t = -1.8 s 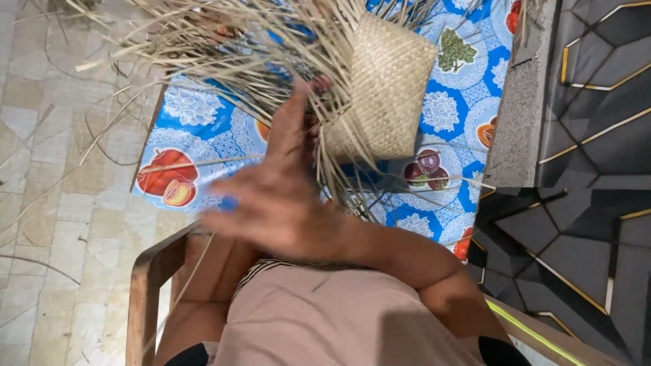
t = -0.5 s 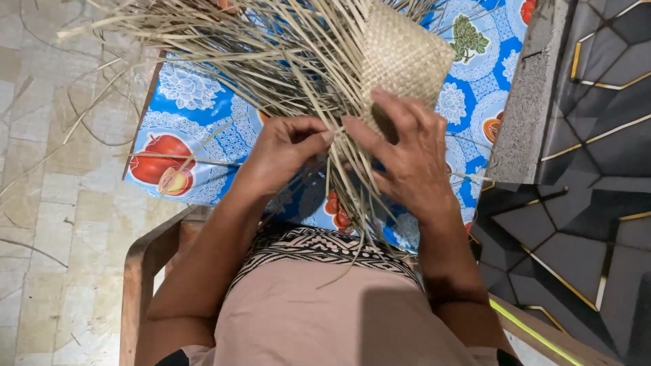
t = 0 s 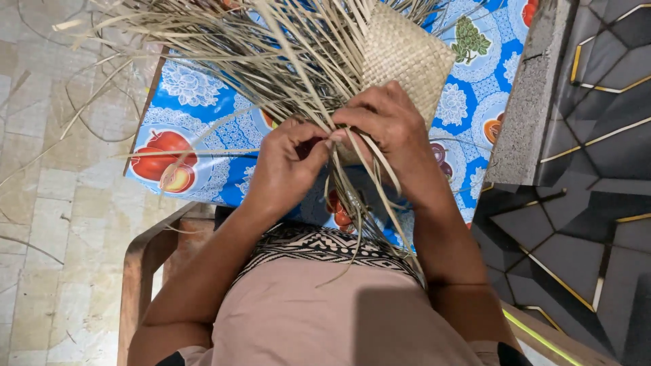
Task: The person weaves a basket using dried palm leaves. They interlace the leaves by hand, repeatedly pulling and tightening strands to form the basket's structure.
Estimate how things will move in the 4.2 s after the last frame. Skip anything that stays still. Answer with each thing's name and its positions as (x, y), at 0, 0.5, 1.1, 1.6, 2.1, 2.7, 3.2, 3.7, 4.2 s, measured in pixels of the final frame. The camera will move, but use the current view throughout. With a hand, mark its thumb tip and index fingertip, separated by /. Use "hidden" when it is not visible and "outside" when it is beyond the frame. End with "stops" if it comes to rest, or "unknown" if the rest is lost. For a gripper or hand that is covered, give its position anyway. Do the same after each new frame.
partly woven palm-leaf basket with loose strands: (392, 79) (392, 78) (397, 80) (400, 75) (398, 81) (407, 82) stops
left hand: (328, 142)/(333, 139) (335, 135)/(340, 124) (337, 130)/(344, 128) (344, 130)/(343, 127) (340, 124)/(336, 117) (355, 134)/(357, 135) (356, 131)/(359, 134) (359, 126)/(360, 124) (364, 137)/(366, 138)
right hand: (335, 130)/(331, 123) (337, 125)/(337, 119) (344, 159)/(337, 145) (345, 121)/(343, 120) (349, 148)/(346, 145) (363, 121)/(362, 107) (359, 141)/(355, 136) (369, 133)/(364, 130) (362, 115)/(351, 103)

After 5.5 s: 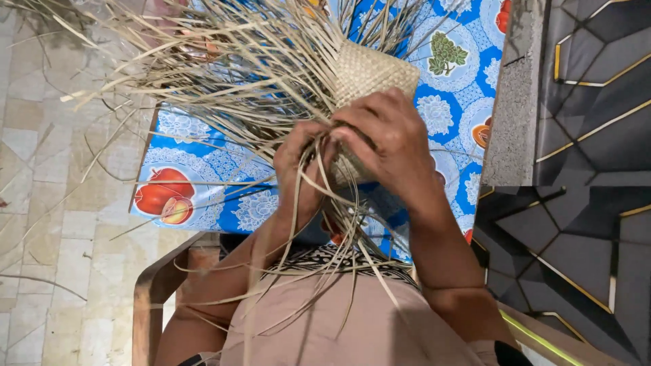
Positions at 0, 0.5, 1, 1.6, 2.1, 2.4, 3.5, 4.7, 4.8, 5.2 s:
partly woven palm-leaf basket with loose strands: (366, 100) (364, 102) (366, 108) (378, 103) (373, 99) (371, 92) (364, 96) (397, 114) (403, 117) (407, 126)
left hand: (336, 134)/(334, 135) (344, 124)/(339, 132) (248, 51)/(248, 56) (333, 164)/(326, 150) (342, 133)/(345, 145) (352, 125)/(346, 125) (346, 115)/(335, 84) (360, 121)/(351, 105) (355, 170)/(340, 127) (328, 186)/(327, 162)
right hand: (335, 129)/(338, 117) (315, 194)/(318, 151) (419, 181)/(419, 168) (462, 99)/(492, 71) (393, 120)/(392, 104) (363, 115)/(348, 114) (341, 115)/(340, 112) (523, 210)/(531, 211) (522, 219)/(531, 218) unknown

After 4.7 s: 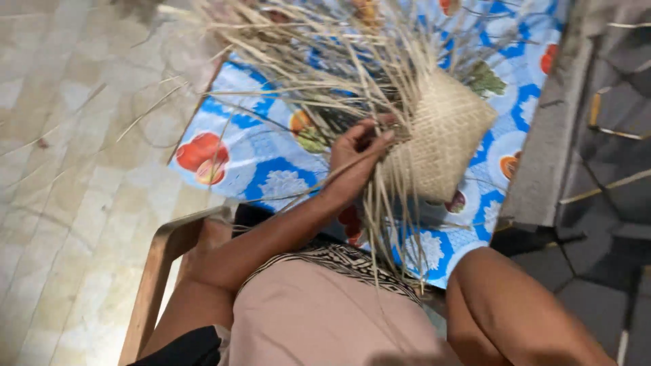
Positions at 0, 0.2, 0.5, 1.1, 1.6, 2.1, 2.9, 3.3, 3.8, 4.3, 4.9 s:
partly woven palm-leaf basket with loose strands: (432, 134) (440, 136) (444, 142) (440, 140) (437, 115) (437, 128) (438, 124) (431, 121) (426, 126) stops
left hand: (397, 134)/(390, 120) (387, 176)/(378, 136) (359, 185)/(362, 163) (380, 149)/(382, 155) (380, 131)/(378, 145) (380, 147)/(376, 150) (407, 137)/(408, 148) (400, 134)/(400, 145) (395, 134)/(398, 136) (394, 137)/(399, 139) (403, 137)/(403, 138)

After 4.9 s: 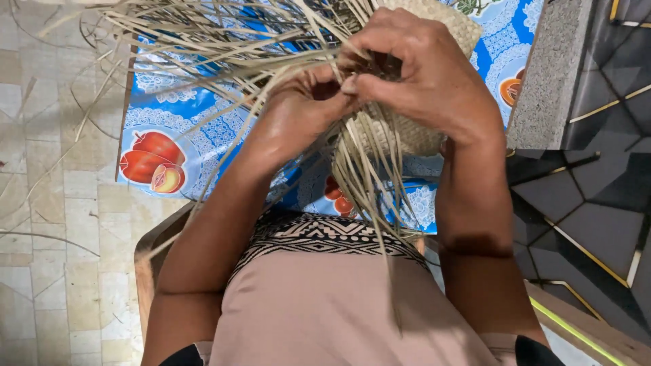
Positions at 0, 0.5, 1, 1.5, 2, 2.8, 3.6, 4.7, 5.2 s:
partly woven palm-leaf basket with loose strands: (399, 71) (396, 70) (401, 72) (402, 69) (401, 66) (406, 55) (405, 62) stops
left hand: (369, 93)/(370, 92) (341, 100)/(346, 99) (339, 103)/(338, 112) (338, 109)/(353, 102) (349, 117)/(356, 107) (356, 102)/(359, 109) (356, 96)/(355, 104) (360, 103)/(365, 98) (367, 93)/(364, 116)
right hand: (347, 75)/(353, 64) (353, 67)/(366, 73) (394, 138)/(382, 84) (359, 92)/(354, 94) (353, 91)/(356, 85) (349, 61)/(336, 61) (352, 79)/(343, 80) (361, 51)/(364, 34) (375, 133)/(361, 115)

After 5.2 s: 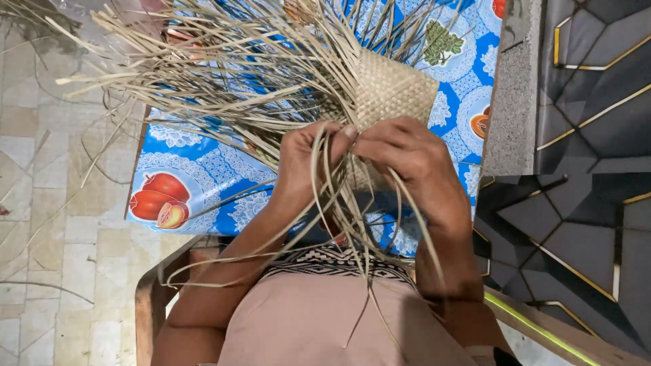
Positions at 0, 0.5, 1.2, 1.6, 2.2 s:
partly woven palm-leaf basket with loose strands: (381, 109) (383, 111) (383, 123) (380, 113) (382, 108)
left hand: (354, 132)/(353, 151) (356, 140)/(352, 134) (356, 145)/(354, 148) (351, 136)/(348, 123) (356, 125)/(353, 136)
right hand: (361, 163)/(349, 150) (351, 127)/(350, 108) (333, 72)/(316, 73) (346, 112)/(344, 105) (358, 168)/(351, 155)

